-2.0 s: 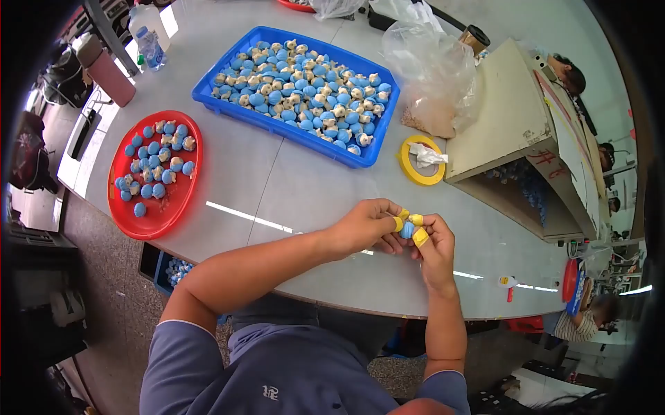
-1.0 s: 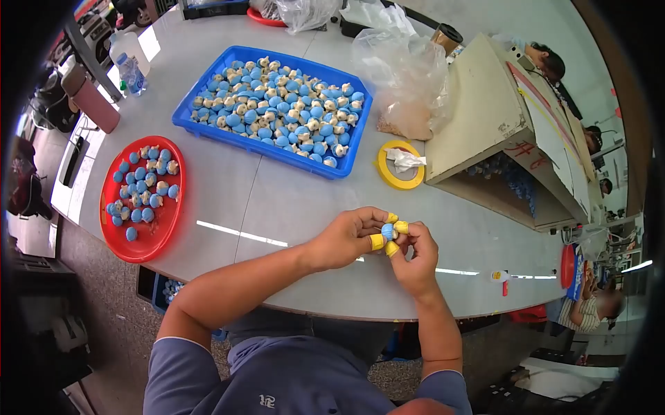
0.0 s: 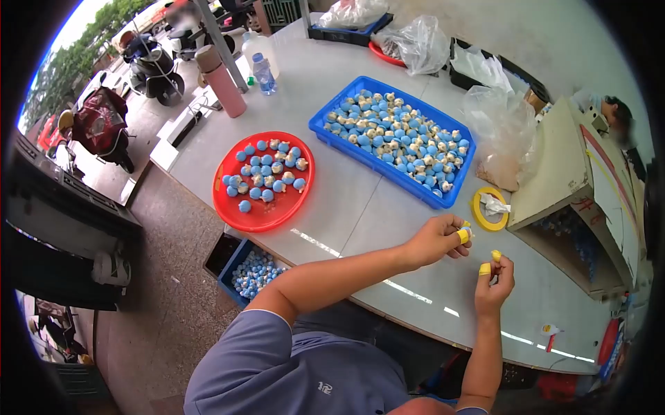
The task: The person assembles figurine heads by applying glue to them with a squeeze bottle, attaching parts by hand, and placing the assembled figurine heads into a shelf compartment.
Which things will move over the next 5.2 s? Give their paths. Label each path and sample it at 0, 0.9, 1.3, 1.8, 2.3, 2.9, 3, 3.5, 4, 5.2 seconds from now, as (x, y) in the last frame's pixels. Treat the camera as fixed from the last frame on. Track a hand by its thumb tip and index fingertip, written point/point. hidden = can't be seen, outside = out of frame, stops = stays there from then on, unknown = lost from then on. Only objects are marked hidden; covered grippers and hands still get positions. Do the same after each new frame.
blue-capped figurine head: (468, 236) (336, 209) (283, 198) stops
left hand: (468, 232)/(467, 231) (337, 200)/(332, 199) (474, 252)/(464, 257) (469, 248)/(466, 247) (466, 249)/(463, 249) (468, 249)/(465, 248) (468, 249)/(466, 247) (466, 249)/(465, 248) (468, 249)/(465, 247) (475, 271)/(476, 260)
right hand: (486, 264)/(494, 257) (493, 268)/(503, 262) (539, 263)/(543, 257) (566, 214)/(578, 206) unknown

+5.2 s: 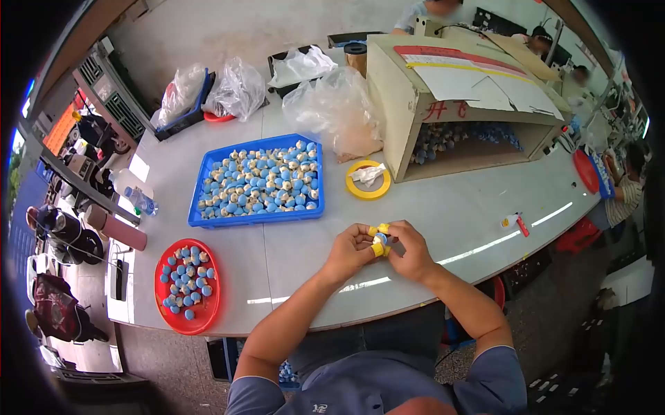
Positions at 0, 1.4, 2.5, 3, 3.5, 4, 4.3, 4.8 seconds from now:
blue and cream figurine head: (380, 240) (379, 256) stops
small glue squeeze bottle: (509, 221) (421, 244) (405, 260) (404, 265) (407, 263) (410, 261) (411, 262) (420, 255)
left hand: (380, 243)/(377, 231) (376, 260)/(380, 250) (381, 265)/(383, 259) (380, 262)/(382, 256) stops
right hand: (389, 249)/(386, 230) (416, 254)/(421, 237) (398, 264)/(403, 255) (396, 269)/(403, 259) (398, 268)/(404, 260) (398, 269)/(404, 258) (397, 270)/(405, 261) (404, 266)/(412, 255)

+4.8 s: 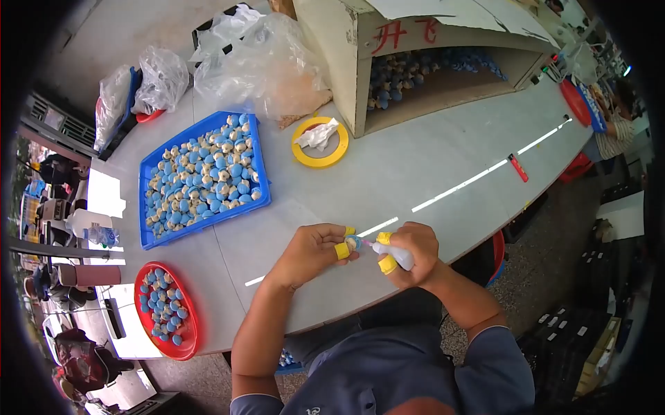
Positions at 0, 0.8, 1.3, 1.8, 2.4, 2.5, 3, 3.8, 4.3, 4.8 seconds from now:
blue and cream figurine head: (353, 244) (349, 238) (350, 237) (351, 239) (347, 235) (347, 232) (354, 237) (353, 233) (351, 226) (351, 218)
small glue squeeze bottle: (397, 254) (416, 230) (482, 180) (511, 165) (505, 167) stops
left hand: (351, 248)/(354, 235) (347, 247)/(352, 231) (348, 248)/(353, 229) (354, 249)/(353, 231) (349, 240)/(347, 226) (347, 240)/(347, 225) (344, 239)/(355, 226) (342, 235)/(355, 223) (341, 229)/(352, 217) (341, 221)/(353, 210)
right hand: (380, 255)/(388, 242) (406, 237)/(413, 216) (475, 182)/(482, 173) (507, 169)/(513, 162) (363, 239)/(355, 230) (364, 236)/(357, 227) (365, 235)/(368, 229) (368, 230)/(366, 226) (445, 94)/(445, 85) (437, 57)/(435, 41)

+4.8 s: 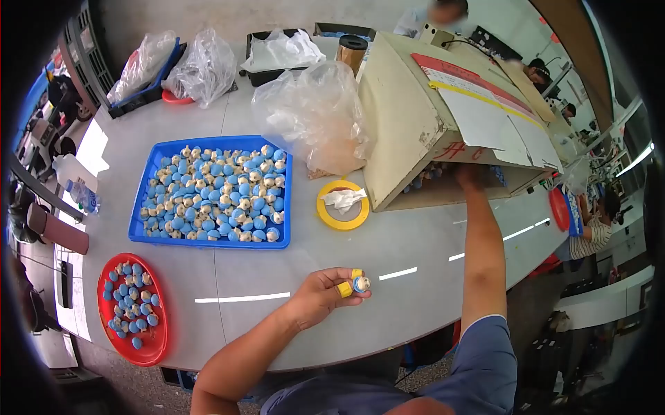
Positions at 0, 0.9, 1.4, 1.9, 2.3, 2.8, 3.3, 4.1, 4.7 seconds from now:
small blue figurine cap: hidden (384, 281) (380, 282) (375, 284) (358, 287) stops
right hand: (458, 155)/(462, 141) (398, 285)/(386, 276) (398, 283)/(384, 277) (379, 290)/(378, 273) (367, 293)/(361, 276) (369, 294)/(358, 278) (370, 295)/(356, 280) (370, 293)/(356, 280) (375, 280)/(377, 266)

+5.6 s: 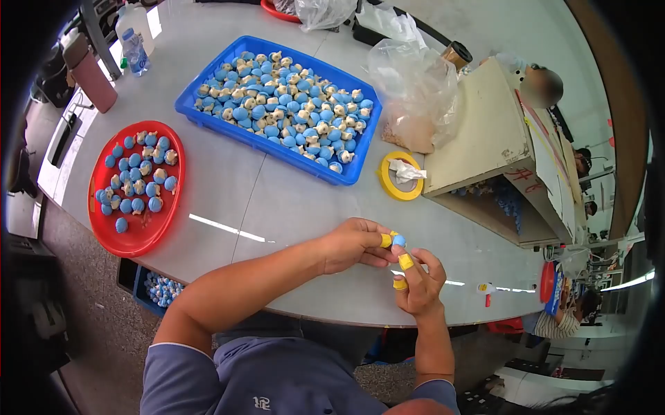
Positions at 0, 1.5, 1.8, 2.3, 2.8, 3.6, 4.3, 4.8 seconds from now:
blue and cream figurine head: (397, 242) (393, 254) (391, 255) (389, 258) (394, 259) (396, 267) (396, 276) (394, 266)
small blue figurine cap: (400, 241) (397, 254) (395, 254) (392, 257) (406, 251) (418, 253) (416, 247) (416, 247)
left hand: (389, 237)/(397, 239) (388, 245)/(392, 250) (388, 246)/(391, 251) (389, 247)/(388, 253) (386, 249)/(392, 253) (390, 257)/(399, 259) (386, 269)/(400, 268) (388, 255)/(399, 256)
right hand: (400, 269)/(403, 260) (403, 263)/(412, 245) (401, 265)/(405, 249) (397, 264)/(403, 254) (413, 254)/(418, 244) (434, 257)/(438, 247) (438, 254)/(441, 248) (448, 252)/(452, 245)

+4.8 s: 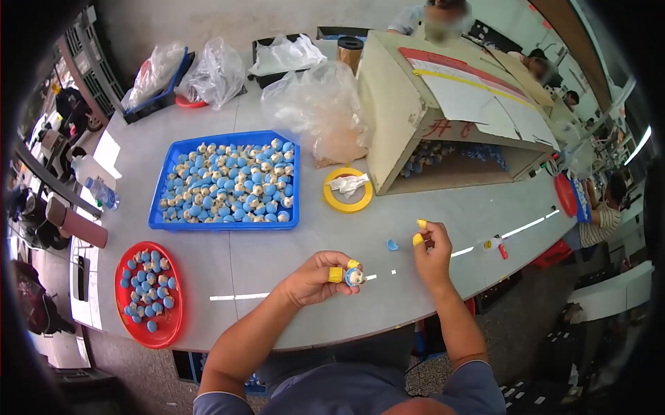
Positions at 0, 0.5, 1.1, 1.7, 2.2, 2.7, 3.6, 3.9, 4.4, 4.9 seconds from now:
blue and cream figurine head: (354, 277) (354, 260) (356, 255) (356, 261) (360, 263) (367, 270) stops
small blue figurine cap: hidden hidden (436, 208) (418, 259) (415, 259) (370, 269) stops
left hand: (343, 270)/(355, 267) (345, 256)/(354, 252) (347, 252)/(356, 249) (345, 257)/(353, 254) (349, 259)/(358, 256) (352, 267)/(363, 263) stops
right hand: (421, 235)/(420, 227) (463, 161)/(467, 152) (442, 207)/(436, 199) (432, 258)/(432, 240) (418, 269)/(420, 246) (376, 278)/(372, 249) (372, 276)/(370, 249) (373, 275)/(372, 251) stops

